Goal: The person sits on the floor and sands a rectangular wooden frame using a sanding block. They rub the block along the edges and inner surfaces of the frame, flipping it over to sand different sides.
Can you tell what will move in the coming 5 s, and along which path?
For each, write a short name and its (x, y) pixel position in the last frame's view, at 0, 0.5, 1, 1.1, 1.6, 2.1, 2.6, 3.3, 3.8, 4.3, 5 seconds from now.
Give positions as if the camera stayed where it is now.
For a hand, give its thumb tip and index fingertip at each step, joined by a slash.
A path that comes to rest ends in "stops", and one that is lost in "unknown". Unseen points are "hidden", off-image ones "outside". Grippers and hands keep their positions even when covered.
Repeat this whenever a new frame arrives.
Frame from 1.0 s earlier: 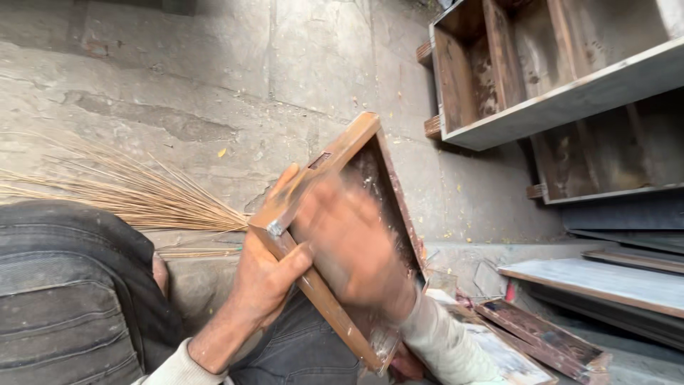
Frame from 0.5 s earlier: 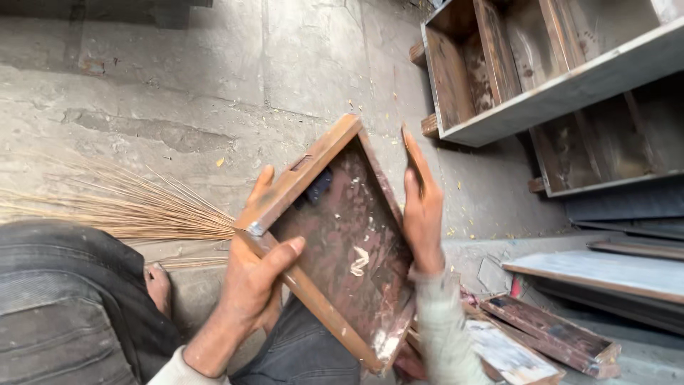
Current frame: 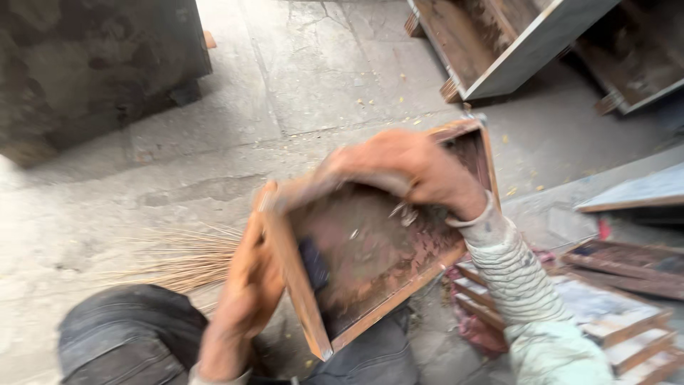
rusty brown rectangular tray-like frame: (374, 235) (352, 231) (332, 232) (334, 228) (322, 228) (350, 237) (342, 229) (345, 224) (348, 223) (335, 231) (325, 213)
flat brown sanding block: (342, 182) (331, 187) (396, 150) (370, 159) (375, 146) (336, 202) (387, 185) (342, 206) (321, 236) (390, 193) (382, 195)
left hand: (269, 254)/(272, 191) (282, 225)/(273, 187) (290, 232)/(271, 191) (289, 234)/(266, 192) (271, 245)/(249, 202) (297, 231)/(282, 190) (274, 208)/(269, 175) (285, 222)/(268, 177) (281, 220)/(267, 180) (277, 228)/(253, 180) (266, 226)/(234, 178)
right hand: (378, 179)/(347, 157) (357, 220)/(333, 185) (362, 181)/(357, 152) (366, 172)/(362, 141) (390, 168)/(364, 141) (346, 213)/(329, 193) (383, 206)/(367, 182) (344, 223)/(316, 200) (332, 253)/(302, 219) (370, 218)/(349, 187) (374, 223)/(357, 198)

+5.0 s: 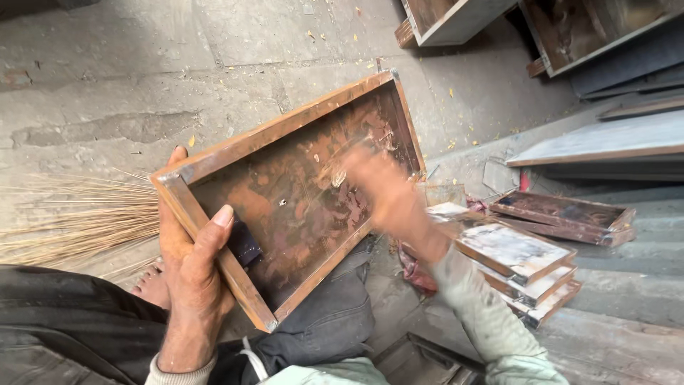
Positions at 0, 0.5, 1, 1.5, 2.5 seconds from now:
rusty brown rectangular tray-like frame: (299, 196) (305, 183) (313, 200) (303, 204) (345, 207)
flat brown sanding block: (361, 171) (314, 280) (337, 236) (308, 248) (390, 160)
left hand: (227, 217)/(180, 154) (233, 205)/(184, 136) (236, 193)/(200, 128) (233, 201)/(190, 132) (331, 260)/(243, 221)
right hand: (352, 202)/(333, 174) (349, 288)/(312, 260) (346, 267)/(316, 263) (338, 278)/(301, 255) (382, 167)/(379, 139)

